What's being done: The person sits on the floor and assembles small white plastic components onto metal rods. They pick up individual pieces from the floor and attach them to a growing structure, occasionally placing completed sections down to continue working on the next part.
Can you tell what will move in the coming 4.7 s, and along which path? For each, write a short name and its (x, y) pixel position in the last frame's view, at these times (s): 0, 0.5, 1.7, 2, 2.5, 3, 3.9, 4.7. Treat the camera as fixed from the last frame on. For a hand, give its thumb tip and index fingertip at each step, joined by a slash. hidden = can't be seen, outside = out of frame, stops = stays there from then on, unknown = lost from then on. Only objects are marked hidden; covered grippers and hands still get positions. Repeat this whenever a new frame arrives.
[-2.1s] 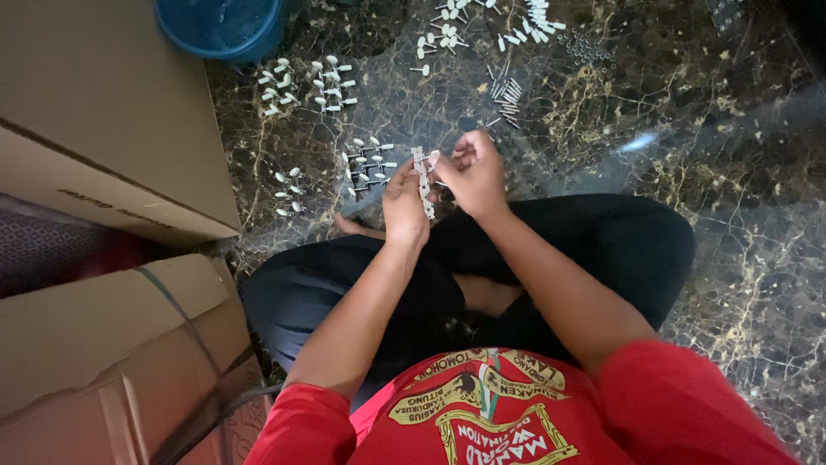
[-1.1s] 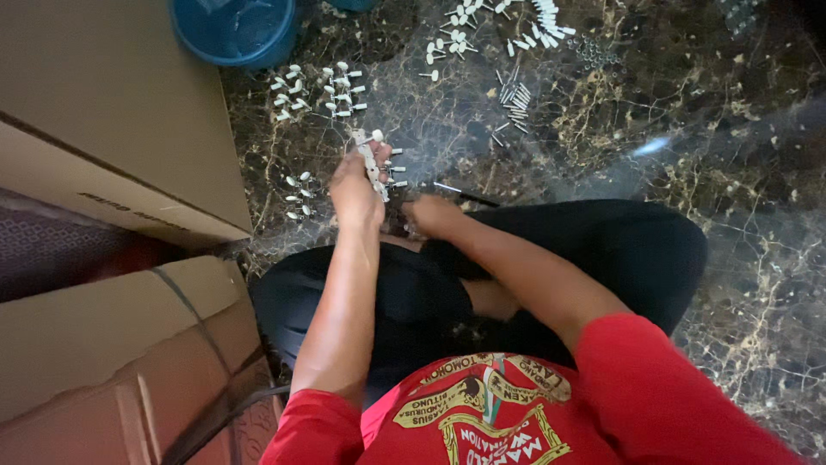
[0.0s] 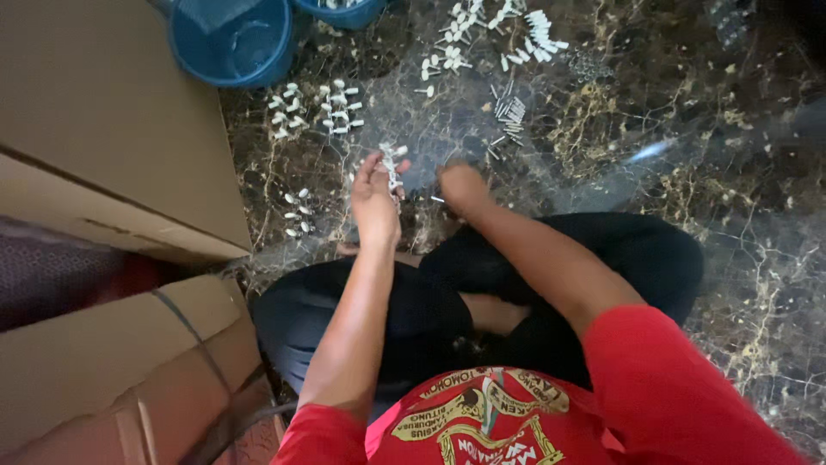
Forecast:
metal tuner plate with white knob: (391, 171) (411, 183) (418, 184) (419, 179) (418, 176) (427, 183) stops
black-handled screwdriver: (440, 200) (440, 200) (440, 200) (456, 203) (454, 183) hidden hidden hidden
left hand: (383, 171)/(382, 157) (403, 171)/(414, 162) (425, 182)/(428, 177) (427, 180)/(430, 180) (419, 181)/(419, 178) (433, 195)/(431, 199) (428, 205)/(427, 208) (423, 192)/(427, 202)
right hand: (443, 182)/(444, 176) (447, 178)/(442, 170) (460, 171)/(462, 165) (449, 204)/(454, 189) (446, 178)/(446, 172) (433, 190)/(426, 167) (427, 190)/(423, 170) (438, 196)/(429, 178)

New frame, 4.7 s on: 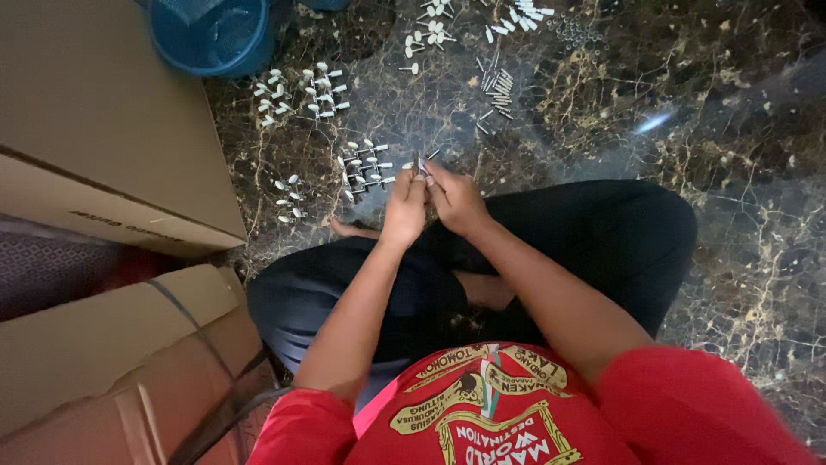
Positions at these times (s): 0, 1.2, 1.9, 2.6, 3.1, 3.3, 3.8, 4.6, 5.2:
right hand: (430, 180)/(421, 162) (429, 184)/(415, 165) (422, 179)/(408, 156) stops

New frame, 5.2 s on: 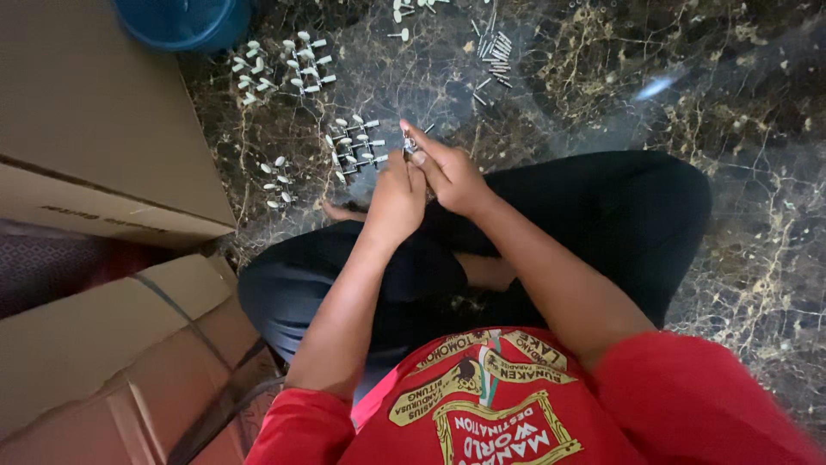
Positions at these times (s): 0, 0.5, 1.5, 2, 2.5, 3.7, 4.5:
metal tuner plate with white knob: (409, 150) (375, 153) (384, 133) (389, 137) (392, 139) (407, 138) (395, 143)
left hand: (417, 164)/(413, 167) (387, 167)/(386, 175) (390, 147)/(391, 137) (394, 153)/(396, 140) (384, 145)/(398, 140) (403, 145)/(417, 137) (385, 143)/(407, 150)
right hand: (420, 158)/(404, 129) (422, 165)/(418, 140) (420, 130)/(427, 136) (420, 124)/(423, 129) (418, 133)/(412, 123) (408, 143)/(408, 129) (439, 117)/(439, 116)

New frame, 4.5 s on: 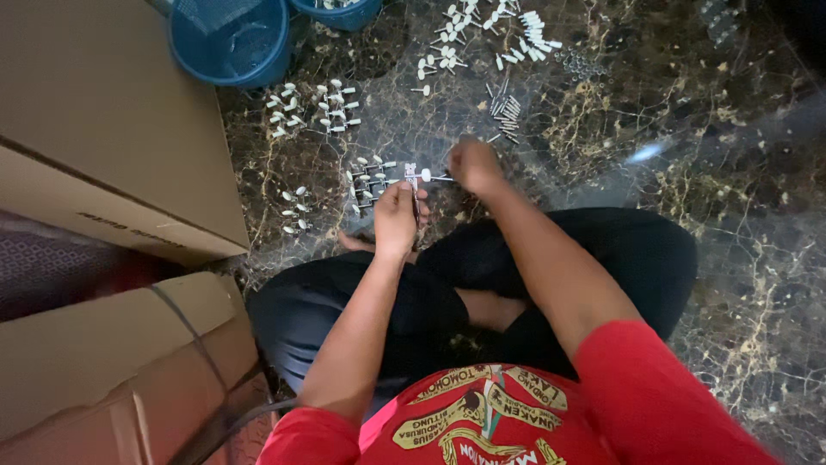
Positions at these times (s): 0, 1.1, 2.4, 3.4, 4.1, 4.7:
right hand: (452, 165)/(452, 164) (429, 180)/(431, 173) (432, 179)/(431, 173) (431, 182)/(430, 174) (429, 177)/(430, 173) (429, 174)/(433, 169)

